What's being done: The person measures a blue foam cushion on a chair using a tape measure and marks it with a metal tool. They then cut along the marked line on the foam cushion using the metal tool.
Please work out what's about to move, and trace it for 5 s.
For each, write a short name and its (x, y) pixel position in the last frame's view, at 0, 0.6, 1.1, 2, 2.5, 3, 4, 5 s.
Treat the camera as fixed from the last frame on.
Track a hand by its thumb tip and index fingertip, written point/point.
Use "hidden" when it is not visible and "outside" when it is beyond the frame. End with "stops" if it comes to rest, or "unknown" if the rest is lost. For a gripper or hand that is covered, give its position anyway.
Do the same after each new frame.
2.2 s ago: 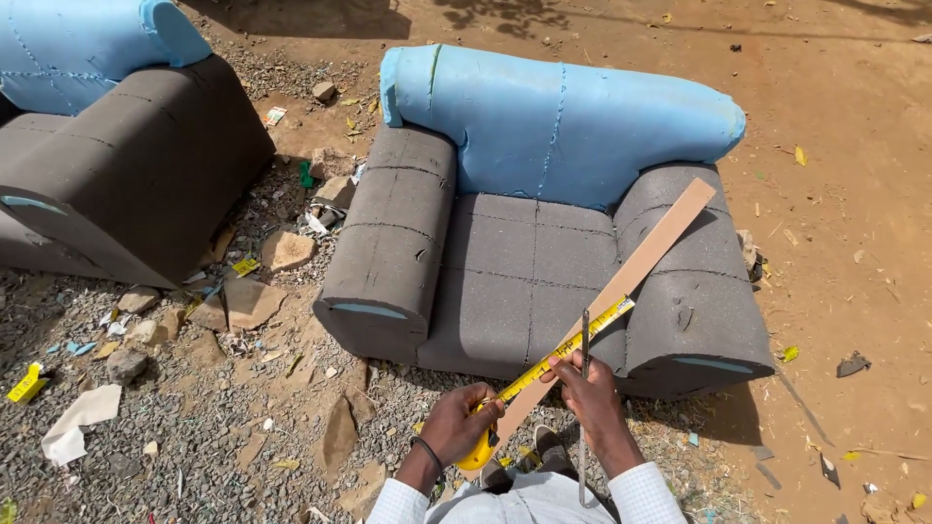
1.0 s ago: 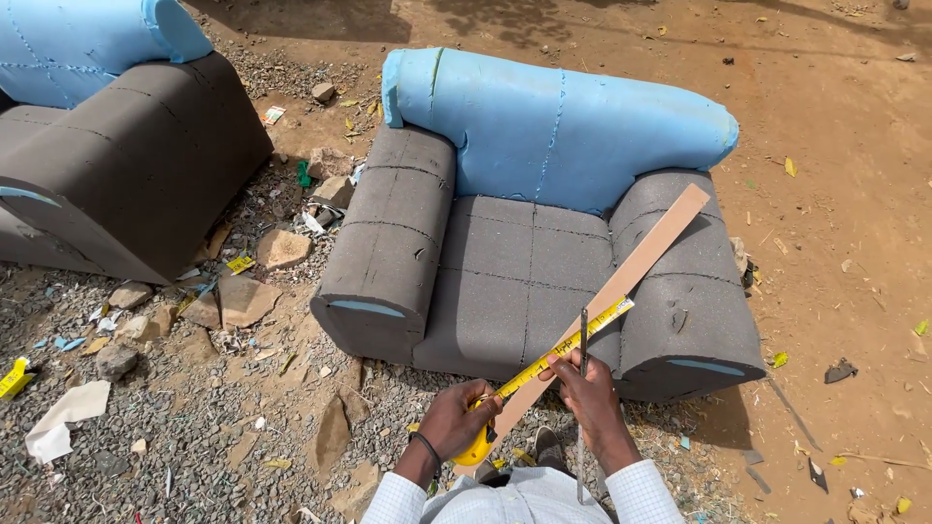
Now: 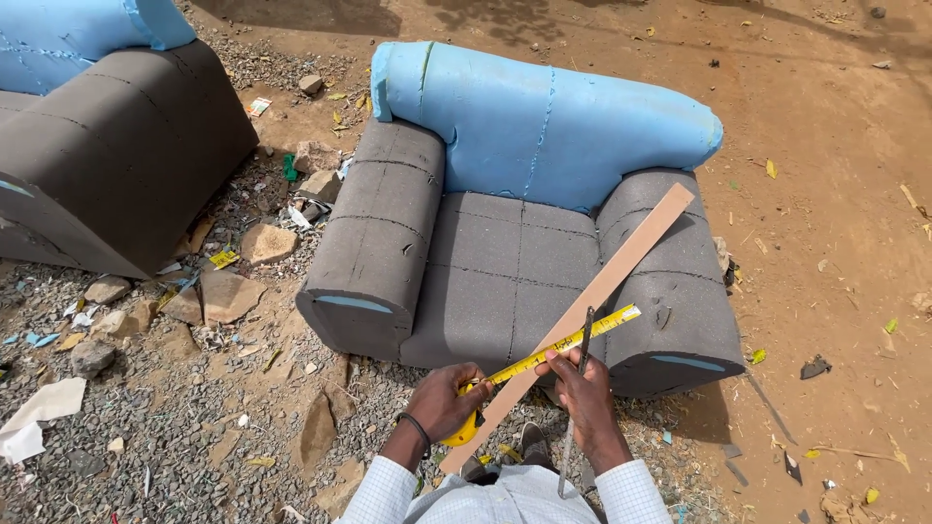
yellow tape measure: (462, 429) (465, 436) (465, 443) (515, 443) (569, 450) (565, 423) (597, 391) (842, 294)
metal hacksaw blade: (575, 400) (578, 406) (578, 408) (627, 400) (666, 392) (666, 385) (738, 367) outside
left hand: (490, 385)/(485, 399) (492, 390)/(483, 405) (493, 396)/(486, 410) (544, 398)/(534, 412) (590, 401)/(581, 415) (589, 380)/(581, 393) (619, 350)/(613, 366) (823, 257)/(831, 267)
right hand: (549, 352)/(556, 362) (550, 357)/(567, 370) (550, 361)/(549, 370) (599, 369)/(595, 383) (637, 366)/(632, 377) (637, 350)/(639, 365) (720, 327)/(696, 338) outside/(931, 245)

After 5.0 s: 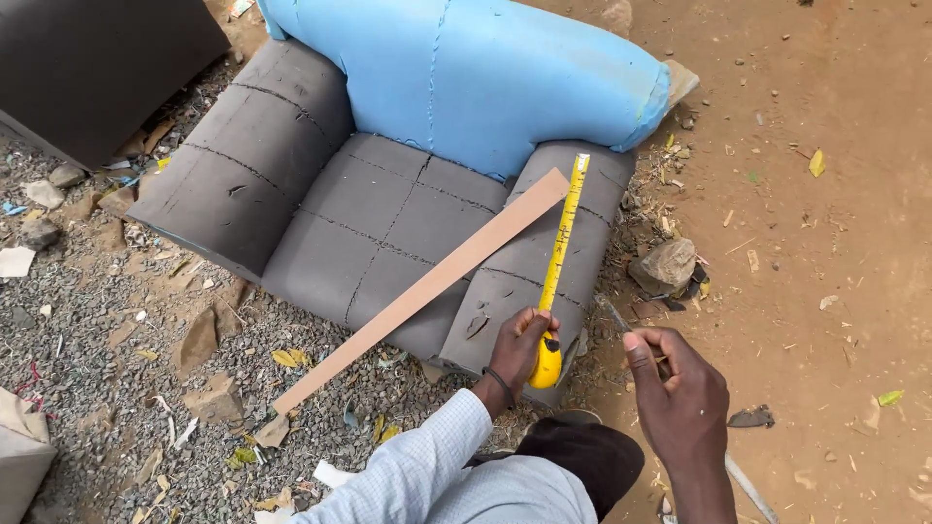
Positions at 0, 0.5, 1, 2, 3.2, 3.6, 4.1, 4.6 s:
yellow tape measure: (546, 364) (755, 228) (903, 70) outside outside outside (534, 14) (519, 9)
metal hacksaw blade: (673, 400) (917, 199) outside outside outside outside outside outside
left hand: (545, 312)/(556, 326) (734, 187)/(747, 195) (866, 40)/(874, 46) outside outside outside (518, 22)/(530, 23) (502, 16)/(515, 20)
right hand: (633, 340)/(632, 338) (845, 167)/(835, 178) outside outside outside outside outside outside

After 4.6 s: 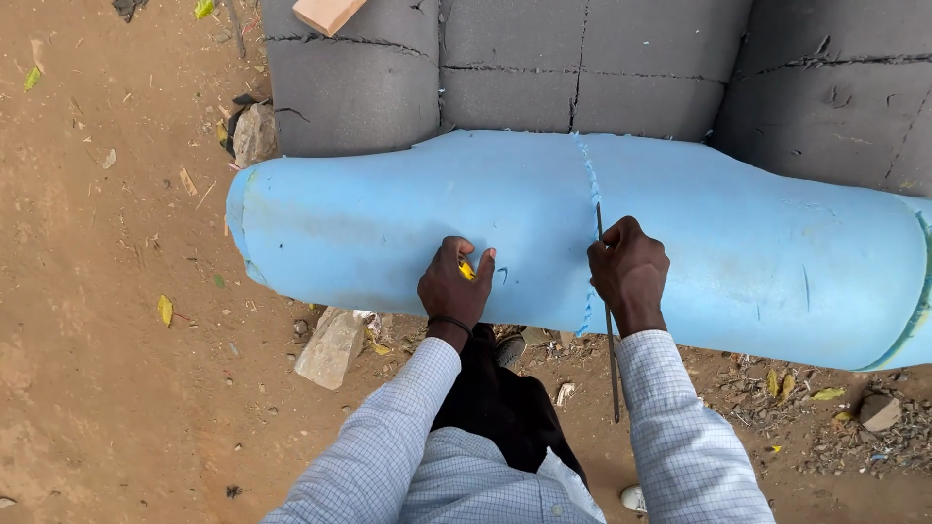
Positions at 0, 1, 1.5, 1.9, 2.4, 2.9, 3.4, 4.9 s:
yellow tape measure: (466, 269) (482, 267) stops
metal hacksaw blade: (607, 313) (582, 400) (578, 403) (580, 376) (574, 389) (573, 378) (569, 376) (584, 414)
left hand: (491, 253)/(467, 252) (505, 249)/(480, 251) stops
right hand: (605, 251)/(604, 247) (584, 352)/(590, 354) (586, 360)/(588, 364) (585, 335)/(591, 343) (581, 355)/(583, 362) (579, 353)/(581, 362) (575, 352)/(575, 361) (578, 368)/(585, 370)

